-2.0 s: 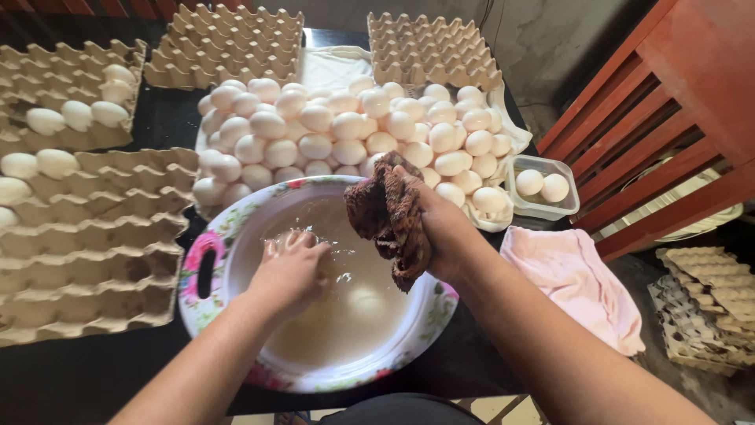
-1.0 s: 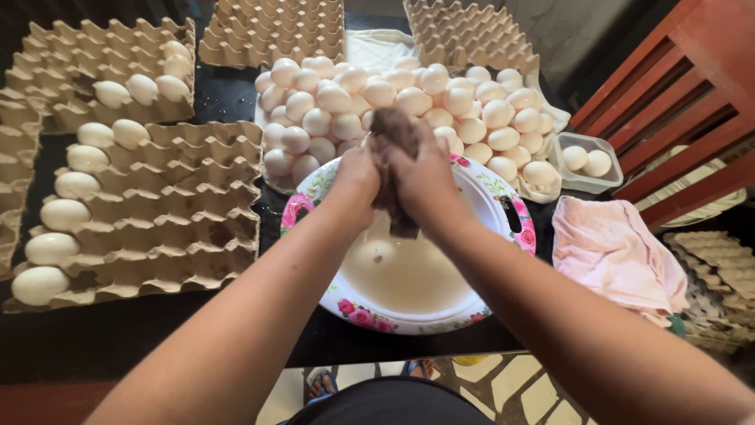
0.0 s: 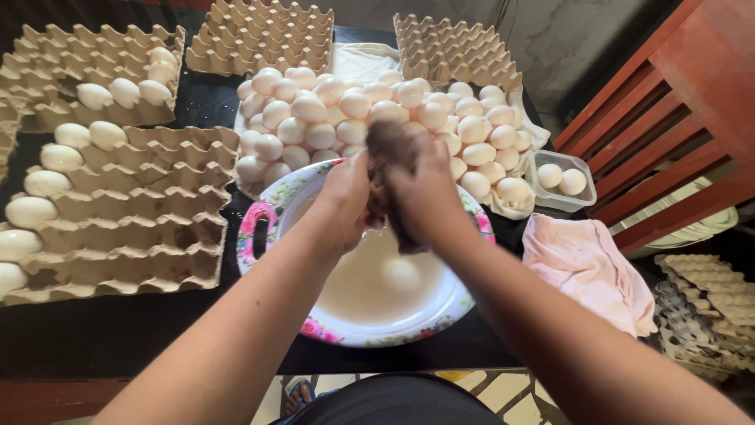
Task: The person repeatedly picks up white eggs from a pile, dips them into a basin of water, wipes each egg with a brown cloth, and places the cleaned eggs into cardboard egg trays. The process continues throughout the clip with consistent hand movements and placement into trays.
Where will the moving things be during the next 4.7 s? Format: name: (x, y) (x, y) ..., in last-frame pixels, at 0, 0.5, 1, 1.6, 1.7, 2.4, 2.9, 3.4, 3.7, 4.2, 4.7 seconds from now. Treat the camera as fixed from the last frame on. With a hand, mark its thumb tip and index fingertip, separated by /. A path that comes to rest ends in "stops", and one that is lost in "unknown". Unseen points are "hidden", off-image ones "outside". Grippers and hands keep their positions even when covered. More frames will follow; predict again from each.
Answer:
brown cloth: (392, 175) (436, 149) (413, 172) (382, 172) (395, 177) (503, 185) (500, 161) (496, 162) (499, 167) (481, 170) (416, 182)
white egg: hidden (382, 163) (375, 168) (416, 149) (421, 147) (455, 131) (440, 82) (428, 96) (434, 92) hidden hidden
left hand: (372, 151)/(386, 175) (358, 138)/(394, 156) (363, 133)/(392, 146) (365, 150)/(379, 178) (373, 155)/(391, 183) (469, 127)/(456, 117) (443, 90)/(438, 71) (431, 91)/(427, 89) (437, 78)/(435, 74) (407, 257)/(415, 231) (386, 277)/(387, 253)
right hand: (390, 152)/(399, 129) (432, 126)/(426, 119) (399, 141)/(390, 138) (381, 150)/(391, 132) (387, 161)/(402, 143) (513, 151)/(489, 157) (508, 132)/(483, 139) (503, 133)/(480, 137) (507, 138)/(485, 142) (495, 135)/(467, 142) (430, 141)/(402, 149)

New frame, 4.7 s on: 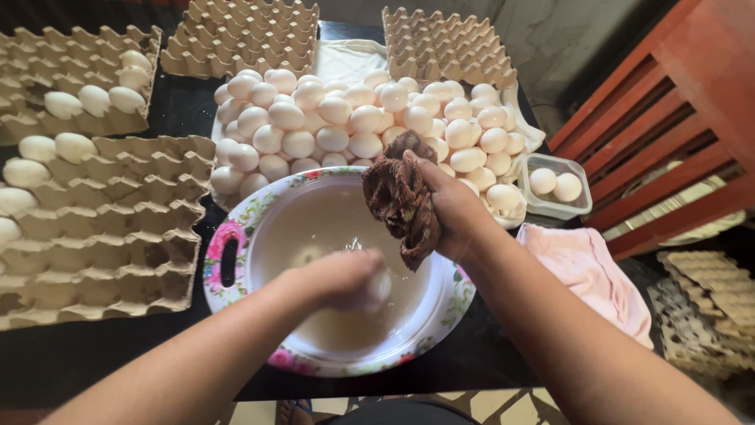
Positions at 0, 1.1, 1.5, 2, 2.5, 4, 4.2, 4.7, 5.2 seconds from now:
brown cloth: (401, 198) (404, 165) (349, 189) (353, 196) (408, 177) (517, 207) (510, 204) (447, 222) (393, 220)
white egg: (375, 287) (317, 173) (323, 187) (332, 206) (353, 194) (439, 89) hidden hidden hidden
left hand: (374, 294)/(375, 268) (299, 151)/(331, 169) (320, 162)/(344, 188) (322, 167)/(342, 192) (344, 165)/(372, 184) (429, 104)/(431, 82) (401, 138)/(397, 139) (392, 302)/(395, 271) (334, 277)/(351, 261)
right hand: (416, 154)/(386, 162) (408, 141)/(390, 150) (347, 167)/(357, 152) (337, 173)/(358, 147) (392, 157)/(390, 155) (521, 175)/(498, 175) (530, 163)/(491, 172) (457, 185)/(431, 193) (402, 189)/(381, 192)

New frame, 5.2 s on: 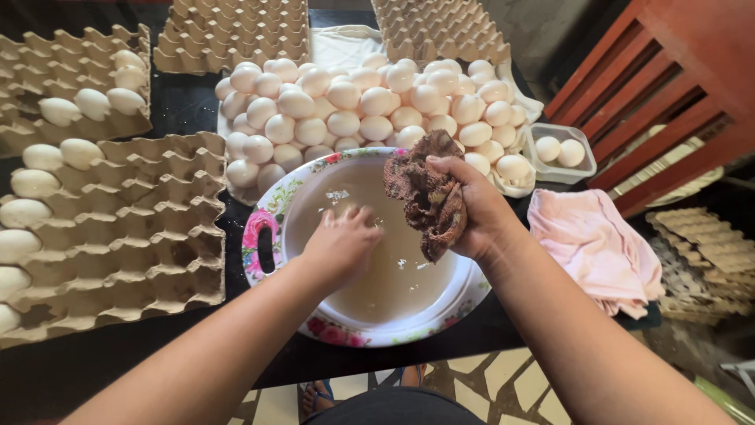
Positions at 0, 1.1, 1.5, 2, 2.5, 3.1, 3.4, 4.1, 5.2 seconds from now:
brown cloth: (427, 192) (391, 168) (425, 160) (418, 154) (404, 160) (354, 200) (358, 183) (434, 164) (569, 196)
white egg: hidden hidden (401, 184) (389, 171) (366, 172) hidden hidden (400, 175) (514, 141)
left hand: (365, 255)/(379, 240) (372, 146)/(390, 172) (388, 152)/(408, 169) (368, 140)/(393, 161) (346, 148)/(376, 173) (333, 161)/(352, 184) (337, 162)/(358, 182) (393, 148)/(406, 180) (505, 162)/(516, 128)
right hand: (435, 161)/(413, 166) (392, 148)/(394, 120) (420, 150)/(409, 134) (404, 144)/(399, 132) (394, 142)/(392, 126) (353, 173)/(367, 133) (357, 173)/(365, 146) (423, 150)/(433, 122) (576, 168)/(562, 166)

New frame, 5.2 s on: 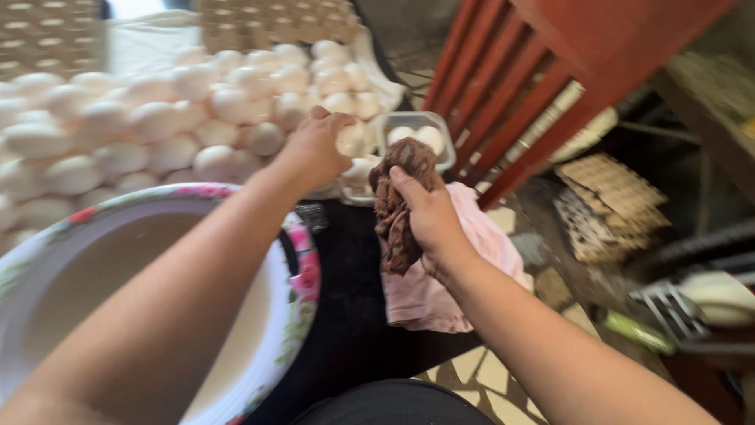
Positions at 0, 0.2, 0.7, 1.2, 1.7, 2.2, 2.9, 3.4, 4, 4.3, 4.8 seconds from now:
brown cloth: (399, 203) (425, 209) (428, 212) (373, 227) (347, 276) hidden hidden hidden (366, 289) stops
white egg: (349, 138) (357, 143) (371, 148) (366, 142) stops
white egg: outside outside outside outside outside outside outside outside (160, 241) (325, 184) (437, 142)
white egg: outside outside outside outside outside outside outside outside outside outside (154, 209)
left hand: (345, 165)/(350, 121) (349, 163)/(364, 129) (361, 166)/(382, 139) (283, 168)/(285, 142) outside outside outside outside outside outside (176, 213)/(146, 191)
right hand: (396, 171)/(390, 167) (417, 182)/(410, 177) (419, 188)/(411, 185) (363, 202)/(356, 201) (338, 224)/(339, 202) outside outside (67, 247)/(68, 177) (182, 261)/(187, 226) (325, 204)/(322, 178) (425, 159)/(449, 133)

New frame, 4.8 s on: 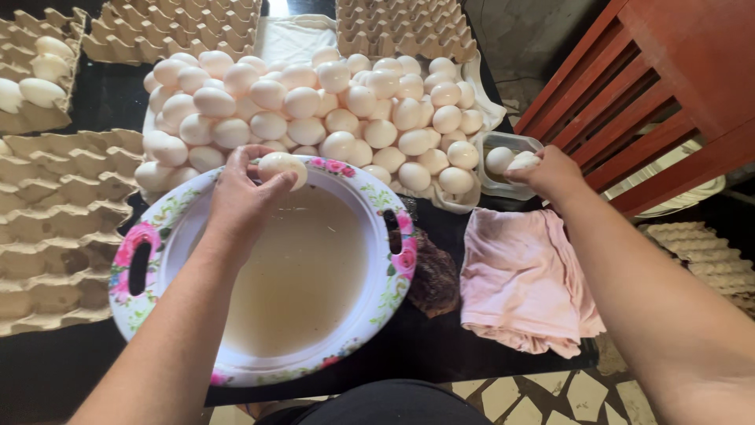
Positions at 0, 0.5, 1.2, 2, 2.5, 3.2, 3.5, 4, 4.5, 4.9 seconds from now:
white egg: (282, 170) (284, 196) (229, 227) (136, 262) (35, 300) stops
white egg: hidden hidden hidden outside (257, 216) hidden hidden hidden hidden hidden
white egg: outside outside outside outside outside outside (163, 227) hidden hidden hidden
white egg: outside outside outside outside outside outside outside outside (52, 180) (219, 222)
left hand: (291, 177)/(269, 154) (292, 196)/(277, 179) outside (37, 169)/(77, 181) outside (89, 142)/(101, 136) outside outside (23, 150)/(8, 116) outside
right hand: (507, 178)/(537, 158) (472, 143)/(495, 116) (263, 242)/(260, 210) (40, 214)/(31, 159) (323, 226)/(330, 194) (112, 182)/(122, 133) (237, 239)/(250, 208) (205, 193)/(225, 166) (190, 192)/(209, 153) (279, 230)/(300, 206)

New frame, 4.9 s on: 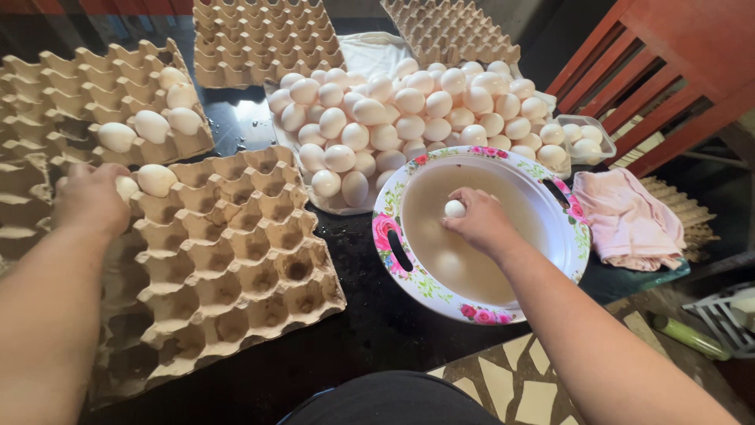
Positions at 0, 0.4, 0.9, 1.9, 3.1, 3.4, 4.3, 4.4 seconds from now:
brown cloth: hidden hidden hidden (575, 242) (589, 159) (528, 169) (518, 153) (521, 145)
white egg: (125, 187) (301, 159) (445, 203) hidden hidden hidden hidden hidden
white egg: (156, 179) (156, 179) (169, 178) (462, 198) (522, 178) (521, 181) (516, 191) (482, 184)
left hand: (121, 205)/(120, 173) (281, 156)/(282, 160) (175, 193)/(172, 158) (444, 210)/(432, 182) (482, 158)/(484, 175) (464, 150)/(483, 167) (467, 162)/(478, 182) (445, 158)/(464, 172)
right hand: (443, 222)/(452, 200) (364, 198)/(362, 140) (430, 222)/(444, 193) (565, 189)/(559, 173) (559, 161)/(532, 160) (505, 145)/(493, 132) (501, 130)/(478, 144) (514, 123)/(487, 134)

